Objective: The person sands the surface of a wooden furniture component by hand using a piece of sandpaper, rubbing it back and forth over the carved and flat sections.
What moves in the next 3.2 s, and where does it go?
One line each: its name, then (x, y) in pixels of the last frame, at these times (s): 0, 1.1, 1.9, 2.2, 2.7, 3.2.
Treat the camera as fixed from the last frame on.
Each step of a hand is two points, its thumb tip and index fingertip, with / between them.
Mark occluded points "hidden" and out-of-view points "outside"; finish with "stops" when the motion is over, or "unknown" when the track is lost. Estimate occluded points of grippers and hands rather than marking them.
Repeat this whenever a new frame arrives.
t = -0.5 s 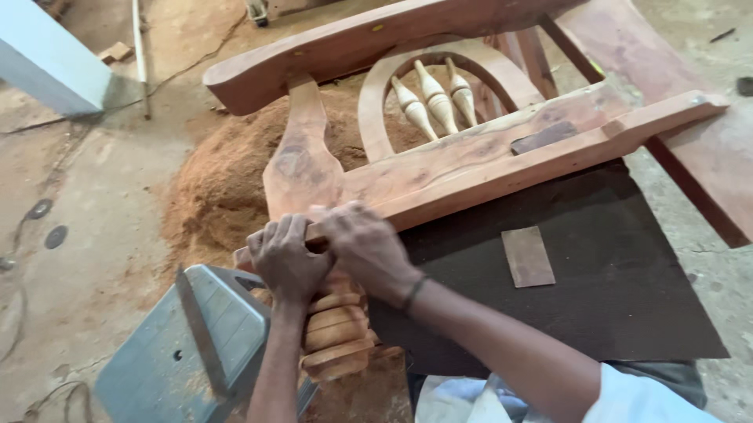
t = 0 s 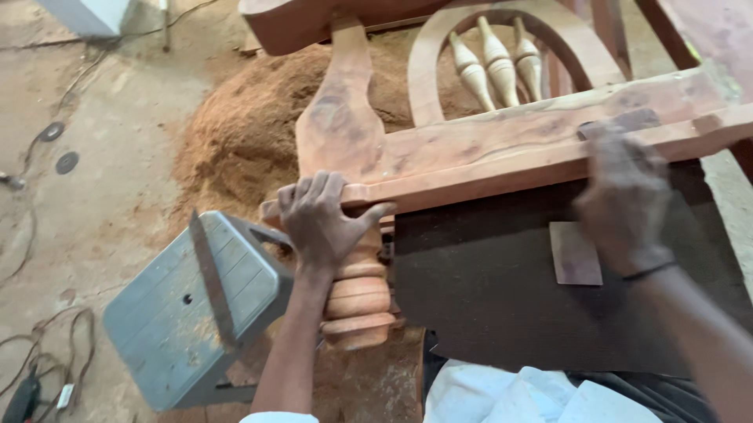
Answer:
small piece of sandpaper: hidden hidden (695, 118) (712, 135) (664, 146) (515, 169)
right hand: (602, 170)/(592, 123) (573, 205)/(563, 156) (682, 151)/(693, 102) (707, 133)/(711, 121) (679, 158)/(661, 141) (511, 175)/(496, 164)

